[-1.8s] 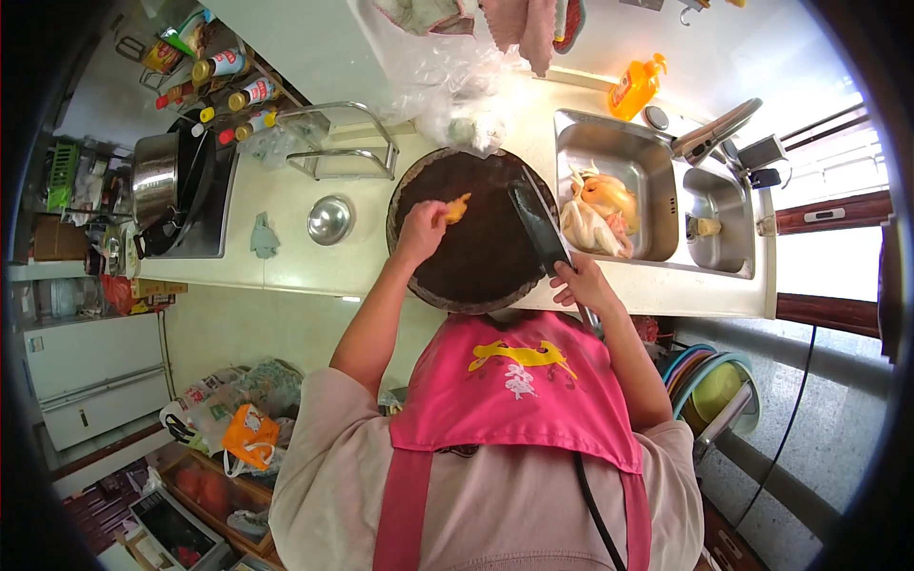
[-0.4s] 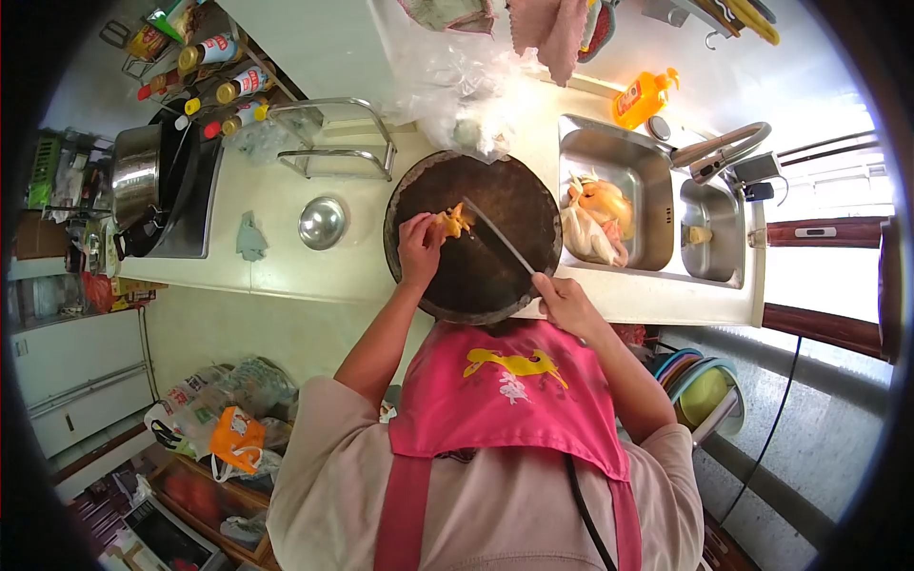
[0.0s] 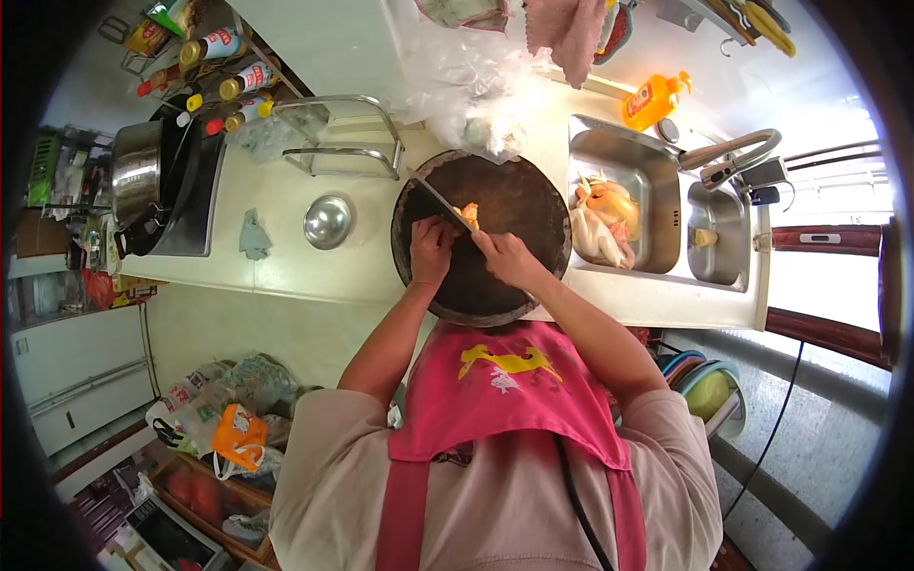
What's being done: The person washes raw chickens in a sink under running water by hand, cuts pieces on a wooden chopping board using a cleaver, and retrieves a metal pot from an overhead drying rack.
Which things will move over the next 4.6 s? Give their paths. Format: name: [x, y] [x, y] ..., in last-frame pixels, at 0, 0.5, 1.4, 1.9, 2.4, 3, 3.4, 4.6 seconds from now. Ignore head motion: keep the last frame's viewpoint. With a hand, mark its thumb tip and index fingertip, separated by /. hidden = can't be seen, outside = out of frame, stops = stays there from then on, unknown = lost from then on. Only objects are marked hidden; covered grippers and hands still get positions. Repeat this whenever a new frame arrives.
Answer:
steel cleaver: [448, 208] [519, 253] [546, 261] [543, 224] [524, 228] [515, 223] [508, 220] [508, 220]
left hand: [447, 229]/[447, 224] [435, 233]/[428, 224] [449, 241]/[434, 223] [449, 233]/[446, 212] [455, 255]/[453, 236] [505, 264]/[500, 258] [593, 291]/[609, 275] [237, 292]/[233, 271]
right hand: [481, 240]/[486, 254] [549, 283]/[552, 304] [580, 295]/[583, 323] [576, 252]/[568, 275] [530, 269]/[554, 281] [534, 264]/[556, 271] [632, 246]/[637, 244] [212, 325]/[213, 307]

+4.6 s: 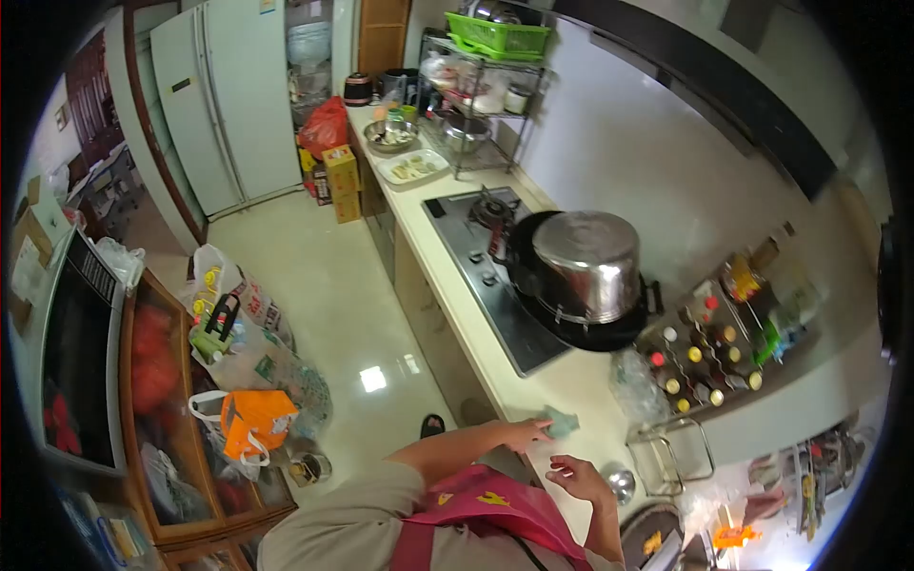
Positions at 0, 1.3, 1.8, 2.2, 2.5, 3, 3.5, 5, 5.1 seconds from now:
large steel mixing bowl: hidden outside outside outside outside [464, 3] outside [383, 99] [381, 137]
small steel pot: hidden outside [465, 2] [478, 6] [478, 7] [484, 11] stops
left hand: [528, 445]/[547, 433] [275, 177]/[274, 181] [286, 182]/[284, 182] [292, 149]/[290, 150] [308, 140]/[306, 141] [317, 141]/[316, 142] [316, 144]/[315, 146] [346, 157]/[347, 159] [345, 168]/[347, 171]
right hand: [550, 474]/[554, 460] [437, 17]/[441, 16] [464, 6]/[462, 9] [466, 5]/[475, 4] [462, 5]/[469, 3] [465, 1]/outside [455, 3]/[460, 4] [354, 118]/[357, 117] [345, 158]/[347, 156]

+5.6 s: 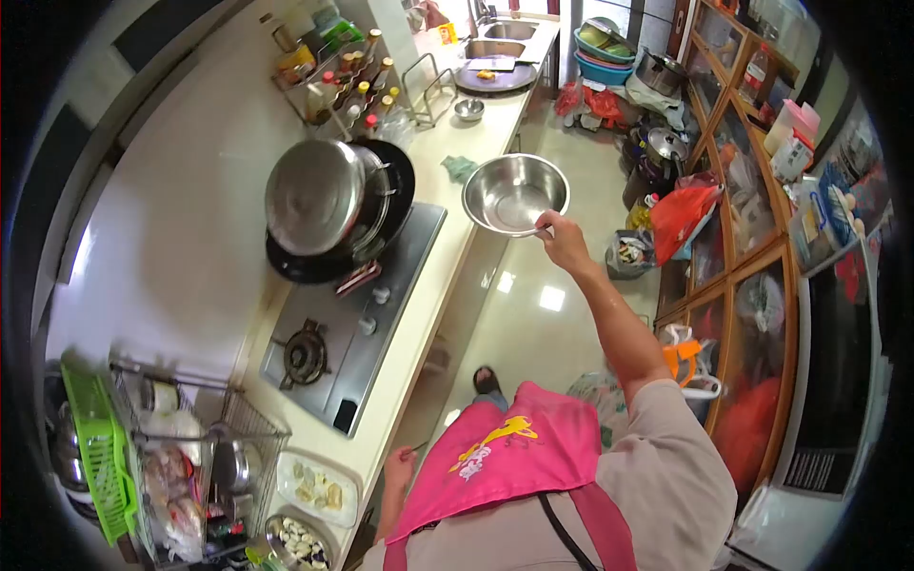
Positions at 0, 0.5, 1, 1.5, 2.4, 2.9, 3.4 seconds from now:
yellow chicken pieces: [486, 74] [486, 74] [486, 74] [486, 74] [486, 71] [486, 54] [475, 106]
large steel mixing bowl: [516, 194] [534, 94] [501, 82] [480, 108] stops
left hand: [413, 453]/[412, 448] [461, 243]/[458, 241] [515, 156]/[509, 158] [506, 102]/[501, 103] [493, 72]/[478, 70] [489, 63]/[476, 65] [482, 104]/[473, 107]
right hand: [540, 231]/[542, 225] [554, 116]/[551, 113] [531, 84]/[526, 83] [505, 95]/[501, 95] [527, 49]/[527, 50] [520, 41]/[518, 43] [519, 31]/[514, 33]

